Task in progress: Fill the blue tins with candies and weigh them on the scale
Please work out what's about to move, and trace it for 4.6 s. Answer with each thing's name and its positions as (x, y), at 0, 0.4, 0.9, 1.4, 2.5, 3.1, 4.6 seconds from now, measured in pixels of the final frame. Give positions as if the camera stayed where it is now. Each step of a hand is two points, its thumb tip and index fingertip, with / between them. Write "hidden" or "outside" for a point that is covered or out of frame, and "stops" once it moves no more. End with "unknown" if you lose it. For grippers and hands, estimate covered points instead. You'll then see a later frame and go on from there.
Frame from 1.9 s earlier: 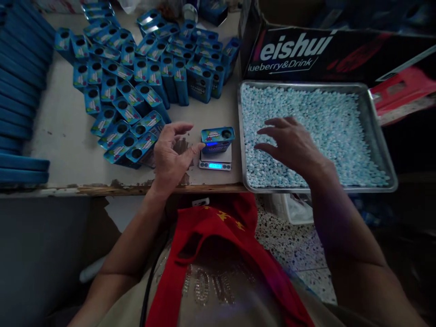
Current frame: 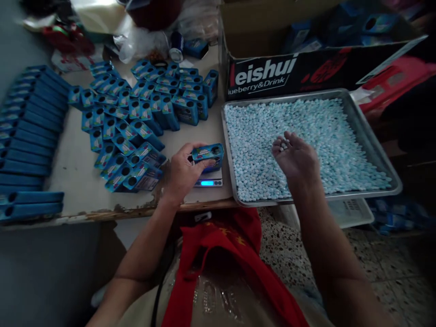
blue candy tin: (207, 156) (204, 162) (204, 162) (204, 162) (228, 149) (200, 159) (44, 180)
left hand: (213, 160)/(207, 147) (204, 163)/(191, 142) (185, 163)/(175, 145) (199, 174)/(188, 148) (221, 152)/(234, 143) (206, 168)/(197, 151) (204, 170)/(200, 147)
right hand: (285, 131)/(286, 137) (242, 158)/(242, 158) (235, 154)/(237, 153) (210, 152)/(213, 152) unknown

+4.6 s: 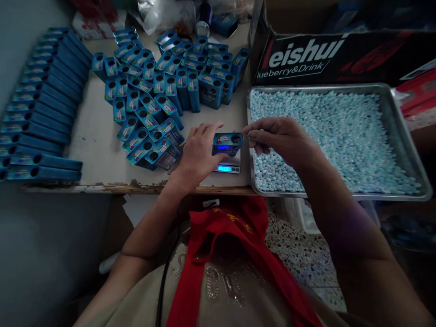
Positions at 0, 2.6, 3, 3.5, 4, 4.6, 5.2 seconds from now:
blue candy tin: (163, 153) (163, 153) (163, 153) (227, 139) (232, 142) stops
left hand: (225, 153)/(225, 127) (173, 143)/(168, 135) (209, 148)/(205, 125) (227, 149)/(224, 124) (218, 149)/(216, 124) (219, 129)/(210, 129) (219, 131)/(218, 131)
right hand: (243, 135)/(244, 138) (279, 147)/(281, 150) (269, 149)/(270, 148) (245, 135)/(239, 136) (246, 134)/(232, 138) (288, 146)/(284, 143) (271, 144)/(270, 147)

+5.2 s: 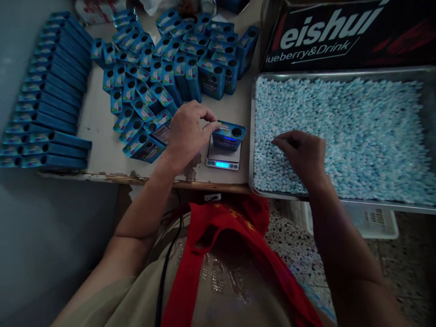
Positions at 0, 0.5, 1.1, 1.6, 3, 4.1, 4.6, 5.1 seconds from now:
blue candy tin: (228, 135) (228, 135) (234, 130) (241, 127) (221, 138) (39, 119) (44, 136) (76, 123)
blue candy tin: (142, 146) (142, 146) (142, 146) (142, 146) (142, 146) (146, 153) (190, 143) (222, 139)
left hand: (216, 125)/(215, 125) (259, 117)/(260, 111) (233, 141)/(231, 121) (238, 134)/(239, 118) (194, 143)/(188, 130) (69, 120)/(47, 104) (84, 130)/(73, 129) unknown
right hand: (273, 141)/(273, 143) (275, 139)/(274, 140) (299, 114)/(286, 123) (277, 121)/(266, 130) (230, 135)/(234, 134) (154, 153)/(155, 154) (194, 144)/(198, 150) (250, 140)/(252, 126)

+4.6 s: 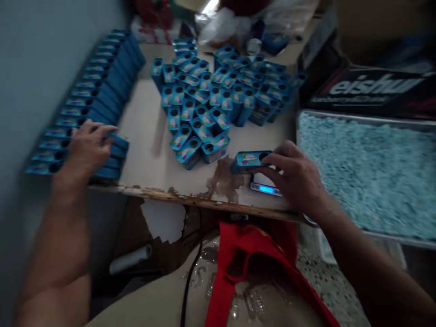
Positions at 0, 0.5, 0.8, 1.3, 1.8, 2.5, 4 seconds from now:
blue candy tin: (114, 142) (166, 137) stops
blue candy tin: (252, 163) (280, 161) (280, 161) (280, 161) (286, 160) (344, 160) (288, 162)
right hand: (258, 165)/(257, 170) (313, 166)/(314, 153) (324, 192)/(321, 178) (346, 160)/(340, 170) (369, 135)/(331, 150) outside/(392, 129) (352, 179)/(355, 176)

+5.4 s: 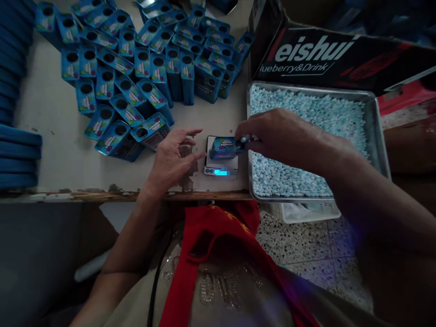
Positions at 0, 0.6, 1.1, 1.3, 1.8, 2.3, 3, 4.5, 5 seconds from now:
blue candy tin: (227, 147) (227, 147) (227, 147) (227, 147) (227, 147) (227, 147) (227, 147) (117, 91) outside
blue candy tin: (151, 131) (151, 131) (151, 131) (151, 131) (151, 131) (151, 131) (151, 131) (151, 131) (152, 140)
left hand: (205, 154)/(202, 131) (201, 153)/(196, 139) (200, 153)/(192, 137) (214, 153)/(204, 135) (198, 150)/(190, 133) (196, 149)/(186, 135) (208, 153)/(203, 134) (132, 101)/(99, 66) outside
right hand: (250, 143)/(238, 145) (271, 174)/(264, 157) (278, 157)/(280, 155) (273, 154)/(274, 151) (250, 145)/(235, 146) (276, 159)/(270, 154) (271, 162)/(268, 162) unknown

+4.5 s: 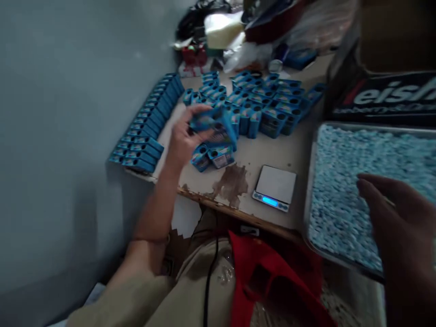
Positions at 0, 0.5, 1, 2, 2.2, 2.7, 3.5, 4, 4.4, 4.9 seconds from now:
blue candy tin: (215, 126) (153, 134) (136, 132) hidden hidden hidden hidden hidden hidden hidden
blue candy tin: (221, 156) (220, 155) (223, 153) (280, 178) (280, 178) (280, 178) (333, 175) (285, 170) (289, 176) (289, 176)
left hand: (220, 131)/(209, 114) (160, 134)/(155, 126) (169, 135)/(160, 135) (202, 167)/(189, 166) (220, 173)/(214, 165) (263, 183)/(256, 156) (340, 188)/(349, 169) (295, 178)/(283, 162) (265, 174)/(258, 156) (249, 167)/(244, 159)

